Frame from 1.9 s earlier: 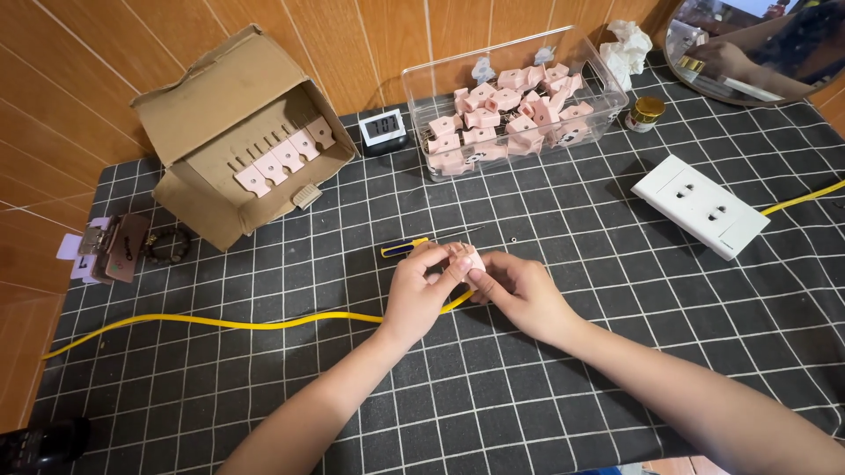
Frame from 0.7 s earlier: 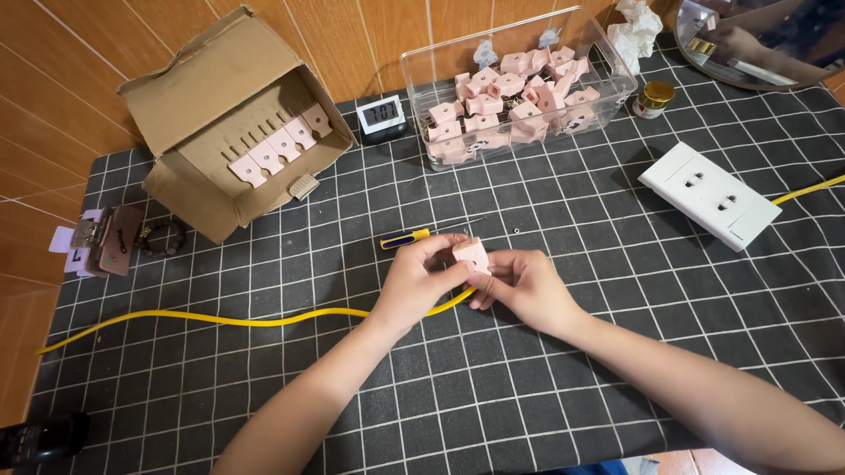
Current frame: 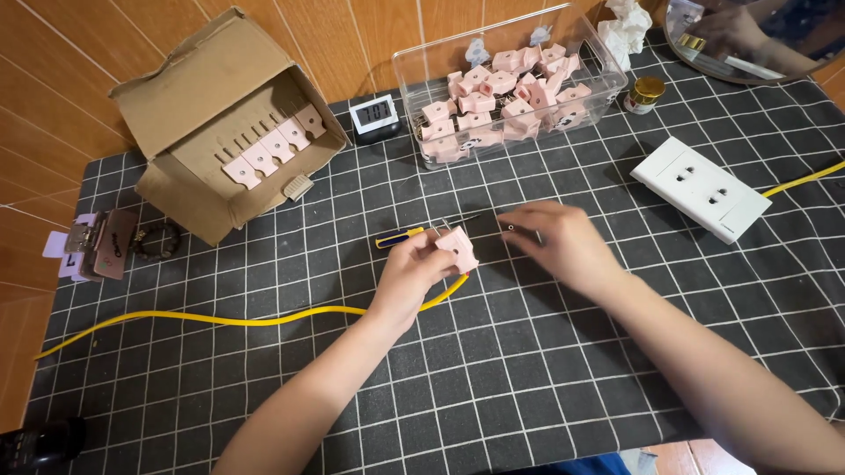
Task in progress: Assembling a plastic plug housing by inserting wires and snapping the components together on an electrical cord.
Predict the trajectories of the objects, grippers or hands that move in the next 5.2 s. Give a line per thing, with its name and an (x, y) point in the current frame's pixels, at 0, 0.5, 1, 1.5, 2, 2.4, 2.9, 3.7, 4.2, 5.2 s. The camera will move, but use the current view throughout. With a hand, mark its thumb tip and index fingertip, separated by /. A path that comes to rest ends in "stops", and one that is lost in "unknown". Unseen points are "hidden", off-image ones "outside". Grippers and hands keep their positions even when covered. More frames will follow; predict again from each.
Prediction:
pink plug with yellow cord: (457, 249) (463, 259) (471, 261) (480, 268) (479, 252) (495, 228) (496, 225) (486, 233) stops
yellow and blue screwdriver: (412, 234) (412, 234) (412, 234) (412, 234) (412, 234) (410, 237) (426, 253) (441, 268) (440, 264) (448, 262)
left hand: (461, 256)/(459, 239) (468, 265)/(466, 245) (471, 271)/(470, 246) (479, 277)/(478, 242) (471, 265)/(467, 233) (401, 248)/(415, 227) (431, 263)/(434, 246) (448, 279)/(456, 253) (438, 274)/(449, 266) (449, 276)/(451, 278)
right hand: (502, 236)/(496, 216) (516, 233)/(514, 228) (510, 227)/(511, 224) (486, 256)/(477, 263) (469, 276)/(472, 256) (485, 244)/(489, 238) (490, 241)/(492, 233) (481, 252)/(487, 244) (478, 254)/(485, 244) (474, 248)/(485, 240)

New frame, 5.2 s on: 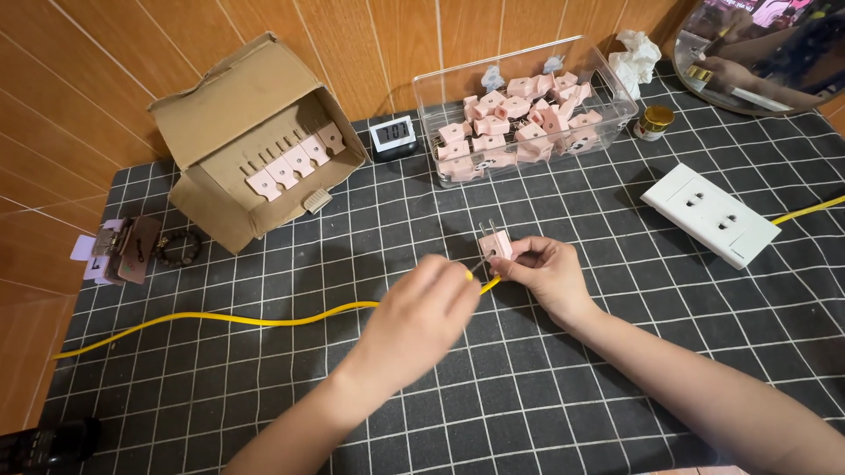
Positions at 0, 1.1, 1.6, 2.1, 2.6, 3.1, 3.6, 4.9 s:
pink plug with yellow cord: (495, 248) (496, 244) (496, 243) (499, 242) (507, 243) (495, 298) (489, 288) (485, 274)
yellow and blue screwdriver: (466, 276) (447, 262) (448, 264) (415, 252) (387, 242) stops
white power socket with yellow cord: (710, 215) (710, 215) (710, 215) (710, 215) (710, 215) (710, 215) (710, 215) (510, 280)
left hand: (466, 289)/(469, 291) (459, 277)/(449, 231) (451, 277)/(444, 258) (427, 249)/(436, 242) (479, 295)/(488, 290) (502, 311)/(501, 278) (491, 299)/(489, 273) (490, 290)/(490, 258)
right hand: (489, 263)/(499, 256) (490, 259)/(500, 253) (491, 258)/(500, 253) (493, 257)/(500, 249) (524, 234)/(498, 228) (504, 282)/(491, 284) (644, 244)/(703, 168) (491, 322)/(486, 252)

